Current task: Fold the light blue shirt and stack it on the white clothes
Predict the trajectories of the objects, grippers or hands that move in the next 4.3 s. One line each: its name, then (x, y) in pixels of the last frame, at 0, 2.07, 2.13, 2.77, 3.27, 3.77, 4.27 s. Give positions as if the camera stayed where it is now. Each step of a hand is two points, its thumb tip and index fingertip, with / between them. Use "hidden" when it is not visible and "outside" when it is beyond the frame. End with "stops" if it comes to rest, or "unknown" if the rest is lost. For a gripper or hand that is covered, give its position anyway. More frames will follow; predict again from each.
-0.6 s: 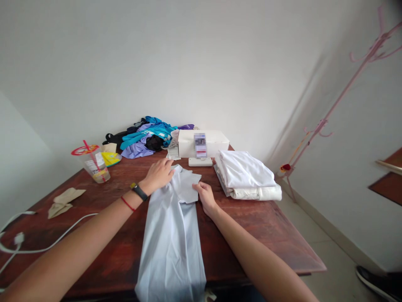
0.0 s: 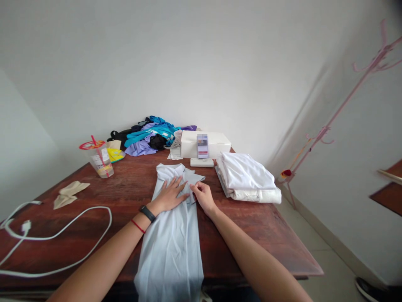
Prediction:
right hand: (190, 184)/(196, 193) (180, 185)/(176, 176) (182, 183)/(178, 174) (193, 175)/(190, 176) (193, 174)/(189, 179) (198, 177)/(206, 174) (200, 179)/(205, 185)

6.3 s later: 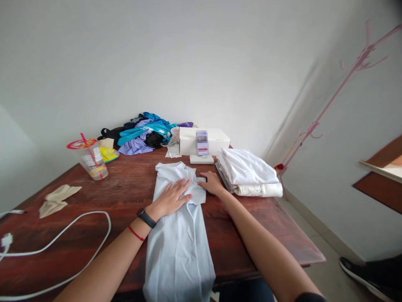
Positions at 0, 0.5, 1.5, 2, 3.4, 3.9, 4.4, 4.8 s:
light blue shirt: (179, 226) (177, 225) (173, 238) (182, 237) (165, 285) (171, 288) (171, 278) (175, 274)
left hand: (192, 198)/(191, 182) (195, 211)/(188, 181) (189, 197)/(188, 183) (183, 259)/(174, 218) outside outside outside outside/(199, 275)
right hand: (198, 183)/(199, 175) (199, 170)/(201, 167) (181, 206)/(179, 209) (219, 280)/(211, 268) outside (221, 301)/(198, 249) (220, 264)/(200, 229) (218, 274)/(207, 232)

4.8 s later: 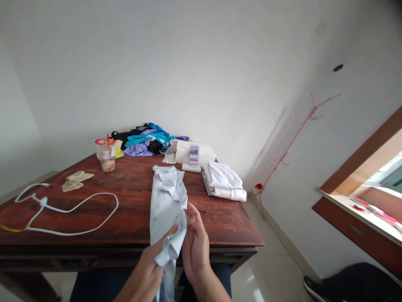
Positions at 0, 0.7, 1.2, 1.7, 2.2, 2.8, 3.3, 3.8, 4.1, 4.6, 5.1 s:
light blue shirt: (167, 220) (168, 221) (169, 221) (171, 231) (174, 212) (172, 218) (173, 218) (172, 220) (173, 216) (174, 213) (174, 217)
left hand: (170, 249)/(180, 226) (169, 250)/(183, 242) (129, 252)/(142, 227) (150, 265)/(160, 255) (161, 209)/(164, 210) (154, 239)/(159, 235) (132, 249)/(158, 227) (145, 247)/(164, 225) (147, 239)/(163, 221) (151, 237)/(155, 238) (153, 213)/(150, 228)
right hand: (190, 218)/(188, 203) (175, 251)/(172, 252) (184, 227)/(181, 228) (191, 246)/(197, 253) (191, 202)/(189, 212) (190, 218)/(194, 234) (193, 223)/(198, 233) (203, 243)/(189, 229) (201, 247)/(187, 222) (196, 234)/(191, 236) (195, 206)/(193, 217)

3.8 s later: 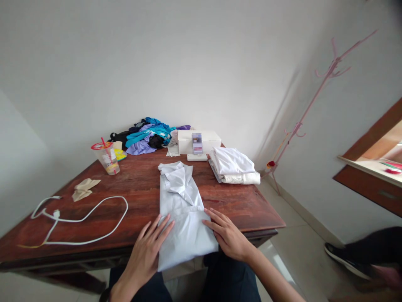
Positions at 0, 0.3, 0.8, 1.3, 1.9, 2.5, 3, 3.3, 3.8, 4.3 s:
light blue shirt: (183, 215) (184, 210) (184, 209) (184, 213) (182, 205) (181, 203) (181, 202) (180, 204) (180, 204) (180, 218)
left hand: (161, 244)/(175, 222) (162, 237)/(174, 218) (164, 237)/(169, 236) (161, 213)/(161, 227) (172, 204)/(157, 190) (168, 211)/(166, 203) (179, 196)/(180, 183) (179, 198)/(179, 186) (178, 195)/(180, 183) (178, 210)/(179, 196)
right hand: (219, 234)/(202, 221) (217, 238)/(199, 215) (210, 227)/(205, 229) (204, 199)/(204, 210) (199, 185)/(199, 194) (194, 182)/(194, 187) (181, 193)/(178, 182) (180, 195)/(183, 183) (182, 194)/(186, 182) (183, 212)/(188, 196)

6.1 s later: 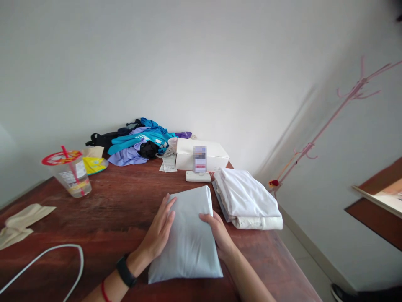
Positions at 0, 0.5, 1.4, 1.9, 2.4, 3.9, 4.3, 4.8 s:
light blue shirt: (187, 235) (239, 192) (252, 188) stops
left hand: (172, 212)/(174, 198) (164, 207)/(169, 198) (176, 219)/(183, 218) (181, 231)/(187, 227) (184, 229)/(189, 232) stops
right hand: (200, 216)/(197, 212) (252, 172)/(239, 176) (227, 191)/(222, 181) (187, 238)/(180, 233) (192, 231)/(186, 234) stops

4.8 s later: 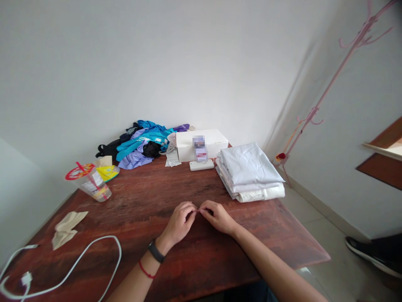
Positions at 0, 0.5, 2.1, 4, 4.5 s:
light blue shirt: (250, 165) (250, 165) (242, 164) (174, 213) (175, 212)
left hand: (195, 211)/(199, 214) (196, 211)/(199, 214) (193, 209)/(194, 199) unknown
right hand: (201, 209)/(199, 214) (201, 210)/(199, 214) (249, 169)/(251, 166) (197, 187)/(195, 184) (198, 188)/(196, 185)

